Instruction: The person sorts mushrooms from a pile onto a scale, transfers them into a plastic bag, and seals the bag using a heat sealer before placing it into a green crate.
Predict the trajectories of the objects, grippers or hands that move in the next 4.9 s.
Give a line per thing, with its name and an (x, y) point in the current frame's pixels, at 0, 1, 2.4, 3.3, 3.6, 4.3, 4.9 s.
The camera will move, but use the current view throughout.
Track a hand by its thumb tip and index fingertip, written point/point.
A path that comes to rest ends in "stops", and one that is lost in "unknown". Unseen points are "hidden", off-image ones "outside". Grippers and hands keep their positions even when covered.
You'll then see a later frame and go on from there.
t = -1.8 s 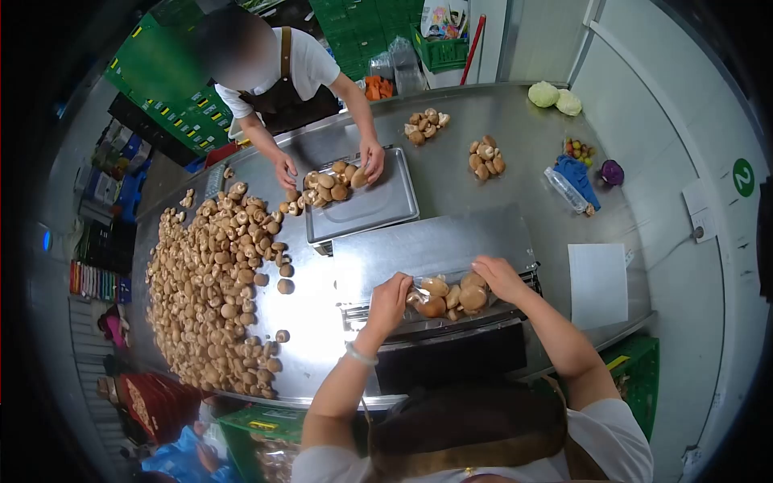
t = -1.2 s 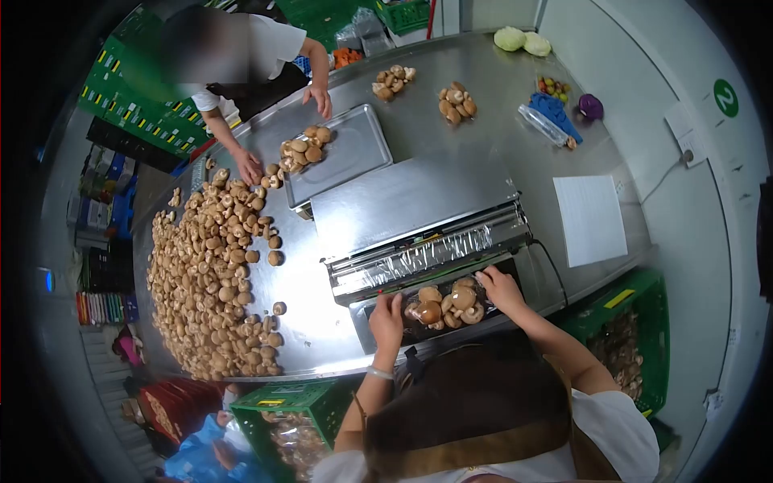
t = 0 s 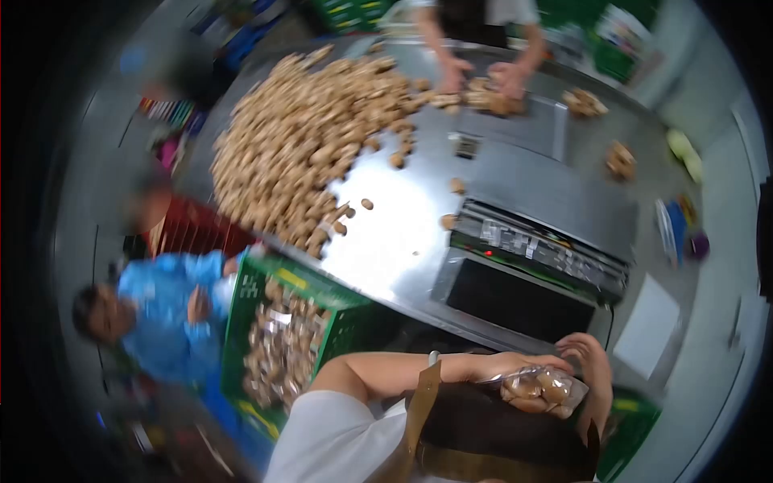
clear tray of mushrooms: (540, 390) (271, 417) hidden hidden hidden hidden hidden
clear tray of mushrooms: (493, 98) (493, 98) (498, 102) (568, 200) (568, 200) (564, 212) (570, 279)
clear plastic wrapping film: (531, 248) (531, 248) (531, 248) (531, 248) (543, 259) (551, 216) (555, 259)
left hand: (552, 367)/(567, 370) (262, 409)/(260, 422) (495, 101)/(481, 76) (536, 206)/(517, 169) (505, 230)/(494, 231) (543, 175)/(543, 174) (544, 234)/(533, 247)
right hand: (568, 357)/(564, 343) (373, 359)/(361, 351) (531, 109)/(535, 107) (611, 233)/(620, 222) (596, 265)/(599, 271) (591, 200)/(593, 204) (604, 268)/(601, 276)

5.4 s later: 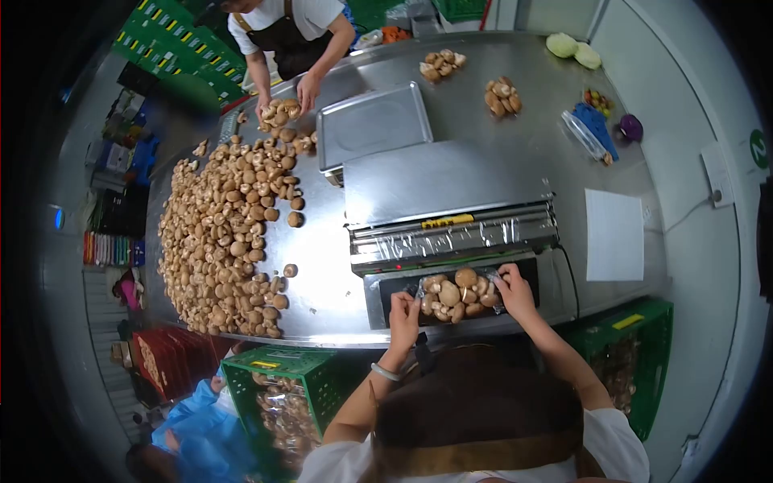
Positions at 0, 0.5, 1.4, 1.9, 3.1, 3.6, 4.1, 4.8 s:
clear tray of mushrooms: (459, 296) (492, 316) (350, 358) (260, 385) hidden hidden hidden hidden
clear tray of mushrooms: (279, 115) (279, 115) (279, 115) (279, 115) (279, 115) (339, 100) (395, 129) (423, 156)
left hand: (417, 300)/(409, 300) (466, 291)/(476, 272) (332, 368)/(345, 352) (247, 389)/(249, 390) (281, 197)/(278, 187) (333, 104)/(328, 106) (396, 165)/(386, 153) (418, 188)/(411, 172)
right hand: (497, 279)/(502, 273) (525, 313)/(531, 310) (367, 352)/(356, 322) (322, 394)/(308, 382) (389, 212)/(383, 204) (363, 108)/(372, 85) (439, 156)/(434, 125) (383, 125)/(369, 121)

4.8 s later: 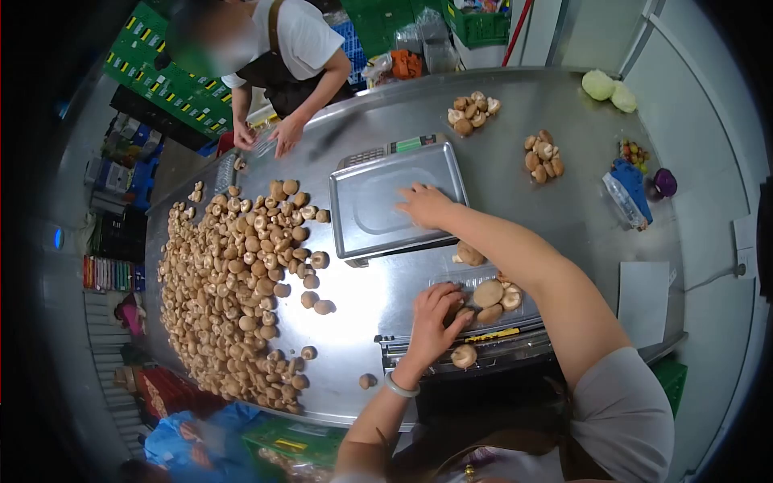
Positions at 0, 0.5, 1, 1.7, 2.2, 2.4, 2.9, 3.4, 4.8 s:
clear tray of mushrooms: (486, 302) (464, 304) (479, 300) (488, 298) (476, 299) (475, 300) (488, 299) (495, 298) (517, 418)
clear plastic wrapping film: hidden hidden hidden hidden hidden hidden hidden (499, 359) (518, 393)
left hand: (467, 314)/(460, 295) (422, 301)/(415, 277) (467, 315)/(446, 273) (472, 315)/(466, 278) (459, 314)/(455, 278) (467, 306)/(456, 274) (481, 302)/(471, 272) (422, 365)/(410, 368) (465, 402)/(464, 398)
right hand: (414, 209)/(396, 201) (440, 299)/(422, 286) (473, 270)/(463, 244) (470, 373)/(455, 363) (475, 309)/(483, 301) (498, 301)/(503, 292) (503, 307)/(509, 277) (568, 342)/(577, 340) (560, 387)/(559, 387)

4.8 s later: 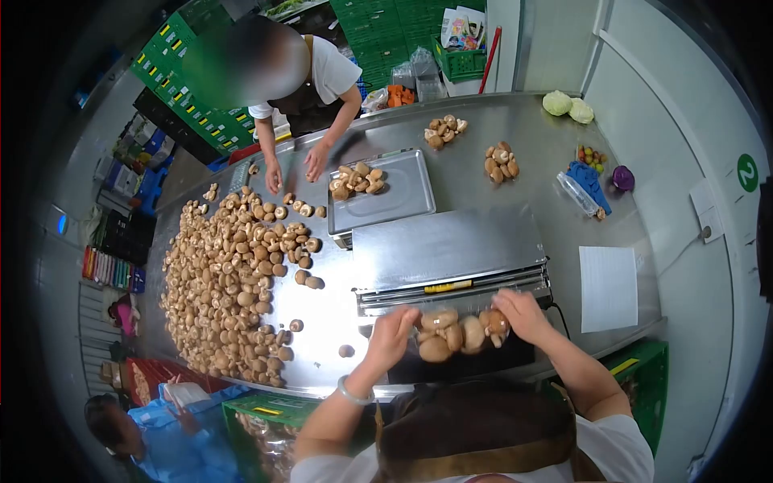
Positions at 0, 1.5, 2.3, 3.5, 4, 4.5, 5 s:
clear tray of mushrooms: (461, 332) (485, 442) (250, 460) hidden hidden hidden hidden
clear tray of mushrooms: (358, 181) (358, 181) (358, 181) (363, 179) (414, 219) (449, 252) (449, 252)
clear plastic wrapping film: (459, 305) (437, 308) (437, 308) (437, 308) (437, 308) (454, 303) (454, 282)
left hand: (414, 311)/(416, 317) (493, 431)/(512, 420) (247, 464)/(247, 465) (338, 177)/(332, 179) (385, 228)/(379, 220) (376, 301)/(368, 305) (359, 269)/(364, 276)
right hand: (495, 298)/(499, 307) (477, 413)/(475, 396) (318, 446)/(296, 426) (384, 175)/(392, 164) (440, 220)/(443, 200) (523, 275)/(530, 266) (543, 249)/(540, 260)

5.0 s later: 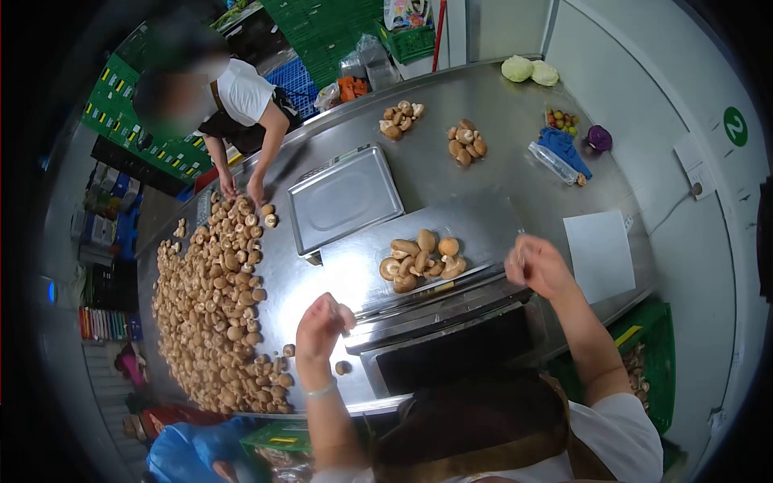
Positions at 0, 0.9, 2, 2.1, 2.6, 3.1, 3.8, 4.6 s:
clear tray of mushrooms: (423, 260) (441, 314) (485, 369) (485, 371) (476, 443) (315, 448) outside hidden
clear plastic wrapping film: (432, 296) (438, 315) (442, 307) stops
left hand: (326, 305)/(334, 311) (387, 304)/(391, 305) (437, 353)/(439, 343) (459, 355)/(469, 339) (477, 446)/(497, 432) (307, 458)/(310, 442) outside (287, 196)/(285, 195)
right hand: (526, 251)/(524, 262) (465, 276)/(472, 280) (533, 352)/(537, 350) (513, 361)/(516, 357) (501, 409)/(494, 409) (346, 447)/(320, 441) (360, 455)/(354, 447) (347, 195)/(355, 176)

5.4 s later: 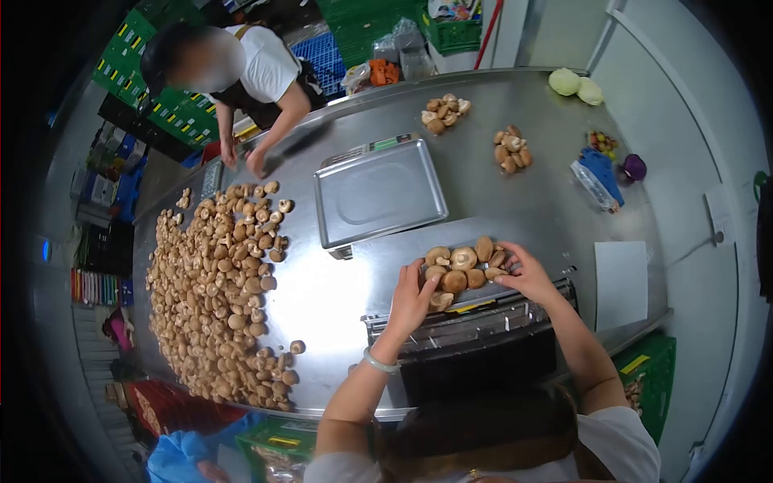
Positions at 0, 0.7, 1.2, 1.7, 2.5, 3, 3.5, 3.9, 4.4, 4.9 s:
clear tray of mushrooms: (465, 270) (474, 277) (467, 272) (490, 334) (495, 388) (529, 393) (511, 466) (353, 461) outside outside
clear plastic wrapping film: (471, 328) (479, 324) (458, 267) (477, 334) (468, 310) (468, 310) (468, 310) hidden hidden hidden
left hand: (435, 276)/(422, 258) (411, 338)/(406, 349) (423, 243)/(419, 244) (436, 317)/(438, 320) (427, 380)/(418, 384) (516, 379)/(521, 357) (507, 477)/(533, 457) outside/(335, 468) outside outside
right hand: (496, 281)/(497, 242) (555, 310)/(556, 319) (494, 232)/(497, 231) (527, 301)/(526, 303) (552, 368)/(555, 363) (543, 389)/(545, 383) (535, 436)/(531, 425) (369, 471)/(348, 443) (372, 482)/(357, 477) (380, 463)/(372, 456)

